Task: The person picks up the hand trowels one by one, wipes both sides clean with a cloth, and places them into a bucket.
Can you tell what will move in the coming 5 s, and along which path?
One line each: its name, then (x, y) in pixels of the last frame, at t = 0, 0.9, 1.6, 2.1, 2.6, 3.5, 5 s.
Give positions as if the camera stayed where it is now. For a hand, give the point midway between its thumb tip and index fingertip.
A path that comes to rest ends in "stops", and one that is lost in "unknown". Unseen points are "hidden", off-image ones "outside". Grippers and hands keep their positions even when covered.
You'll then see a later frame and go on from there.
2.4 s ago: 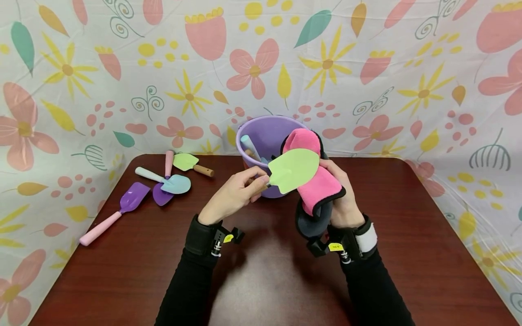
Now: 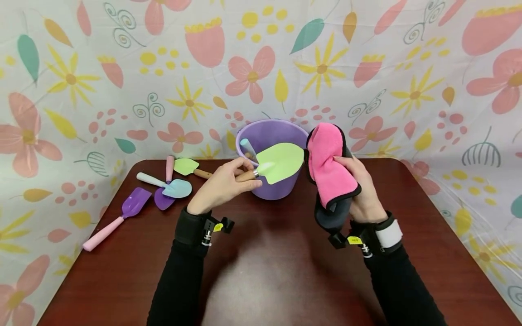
green trowel with wooden handle: (263, 168) (269, 149) hidden hidden hidden (259, 157) (259, 157)
pink and gray cloth: (331, 175) (367, 188) (354, 202) (348, 208) (347, 209) (348, 211) (344, 207)
left hand: (265, 178) (270, 154) (273, 154) unknown
right hand: (345, 156) (364, 167) (356, 189) (350, 195) (347, 196) (355, 189) (345, 193)

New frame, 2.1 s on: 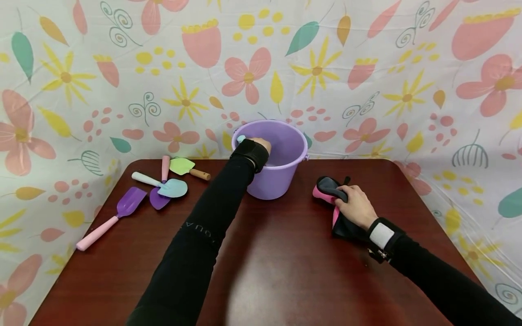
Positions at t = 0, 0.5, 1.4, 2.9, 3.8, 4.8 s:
green trowel with wooden handle: (189, 169) (189, 169) hidden (188, 168) (191, 168) (200, 179)
pink and gray cloth: (343, 208) (342, 209) (341, 210) (338, 207) (338, 205) (335, 181)
right hand: (344, 195) (341, 196) (349, 189) (339, 193) (344, 192) (343, 166)

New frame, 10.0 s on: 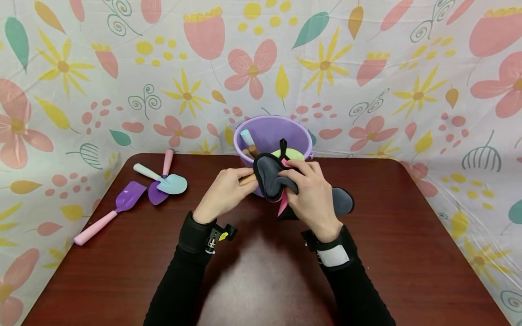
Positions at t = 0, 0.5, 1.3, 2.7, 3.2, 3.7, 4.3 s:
green trowel with wooden handle: (269, 172) (272, 178) (274, 180) (272, 171) (278, 179) (276, 184) (274, 186)
pink and gray cloth: (289, 184) (284, 187) (299, 176) (316, 176) (306, 181) (296, 186) (314, 177)
left hand: (268, 178) (270, 188) (275, 184) (270, 181) (278, 188) (275, 195) (272, 196)
right hand: (290, 178) (284, 182) (304, 169) (321, 157) unknown

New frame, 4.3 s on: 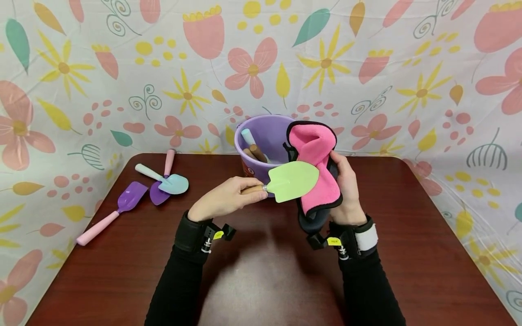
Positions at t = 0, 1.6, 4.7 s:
pink and gray cloth: (316, 177) (302, 189) (303, 187)
right hand: (337, 156) (316, 165) (320, 164)

